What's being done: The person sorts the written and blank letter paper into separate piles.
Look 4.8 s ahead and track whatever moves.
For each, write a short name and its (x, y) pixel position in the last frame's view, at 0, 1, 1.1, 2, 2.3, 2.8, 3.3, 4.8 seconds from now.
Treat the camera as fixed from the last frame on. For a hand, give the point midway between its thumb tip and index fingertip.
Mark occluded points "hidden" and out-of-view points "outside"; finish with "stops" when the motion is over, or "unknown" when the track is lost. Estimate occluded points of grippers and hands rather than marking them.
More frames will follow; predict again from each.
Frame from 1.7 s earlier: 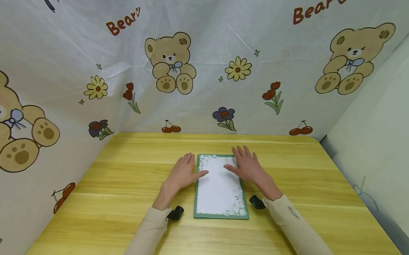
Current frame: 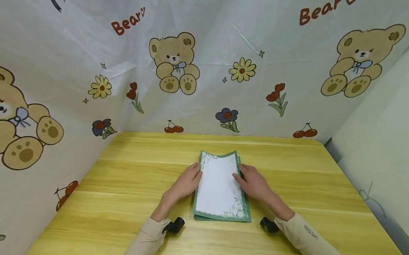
blank green-bordered letter paper: (219, 185) (209, 175) (205, 174) (165, 182) (163, 185) stops
left hand: (203, 169) (189, 164) (186, 164) (149, 168) (148, 170) (148, 179) (155, 169) (203, 184)
right hand: (240, 170) (234, 161) (230, 161) (190, 167) (188, 171) (188, 180) (191, 171) (243, 180)

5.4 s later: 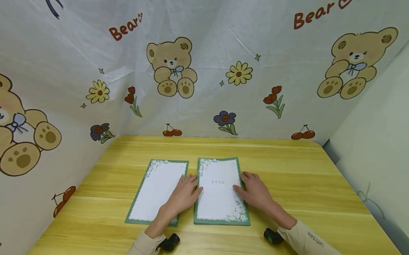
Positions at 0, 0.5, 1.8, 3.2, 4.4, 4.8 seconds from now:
written green-bordered letter paper: (220, 190) (221, 187) (265, 185) (279, 195) stops
left hand: (203, 185) (202, 182) (241, 182) (257, 194) (205, 188) (205, 187)
right hand: (241, 181) (243, 176) (290, 177) (303, 185) (247, 190) (244, 190)

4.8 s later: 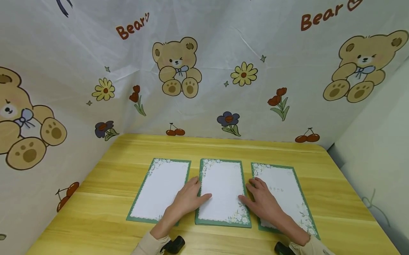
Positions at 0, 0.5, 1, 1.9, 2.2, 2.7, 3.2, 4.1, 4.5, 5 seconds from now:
blank green-bordered letter paper: (222, 191) (222, 191) (222, 191) (218, 180) (199, 179) (167, 182) (160, 189) stops
left hand: (207, 188) (207, 189) (207, 187) (198, 176) (179, 174) (145, 178) (143, 181) (150, 179) (185, 180) (204, 192)
right hand: (246, 192) (246, 192) (245, 191) (243, 178) (224, 176) (191, 179) (183, 184) (197, 181) (227, 178) (247, 188)

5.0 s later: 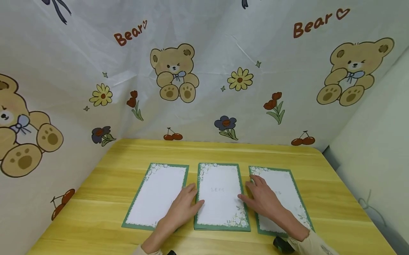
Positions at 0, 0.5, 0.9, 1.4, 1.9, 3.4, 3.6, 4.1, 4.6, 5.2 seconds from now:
written green-bordered letter paper: (220, 196) (220, 196) (221, 193) (222, 192) (227, 187) (283, 199) stops
left hand: (203, 196) (203, 197) (203, 197) (203, 192) (206, 187) (263, 206) (262, 205) (260, 205) (218, 191) (203, 200)
right hand: (245, 191) (244, 197) (242, 196) (243, 189) (251, 184) (311, 199) (311, 200) (308, 199) (264, 197) (246, 198)

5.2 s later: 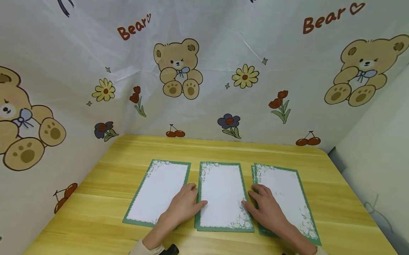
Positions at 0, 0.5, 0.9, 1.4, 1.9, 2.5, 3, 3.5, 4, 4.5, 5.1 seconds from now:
blank green-bordered letter paper: (224, 194) (224, 194) (223, 194) (224, 194) (223, 180) (205, 179) (174, 182) (163, 190) (163, 193) stops
left hand: (204, 199) (205, 196) (206, 195) (206, 189) (201, 181) (184, 178) (151, 180) (142, 185) (144, 188) (146, 184) (200, 180)
right hand: (248, 198) (245, 198) (246, 197) (248, 192) (252, 184) (233, 184) (200, 184) (188, 190) (188, 195) (187, 197) (228, 178)

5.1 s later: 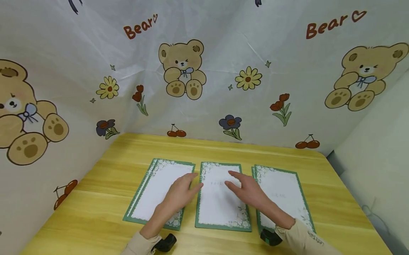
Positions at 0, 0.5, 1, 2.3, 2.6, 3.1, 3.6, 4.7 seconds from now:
written green-bordered letter paper: (222, 195) (222, 195) (222, 195) (231, 191) (233, 185) (236, 179) (245, 181) (286, 199)
left hand: (201, 180) (208, 188) (207, 190) (206, 186) (206, 183) (205, 178) (212, 178) (263, 197)
right hand: (229, 179) (246, 189) (245, 194) (247, 187) (251, 182) (254, 178) (261, 180) (310, 201)

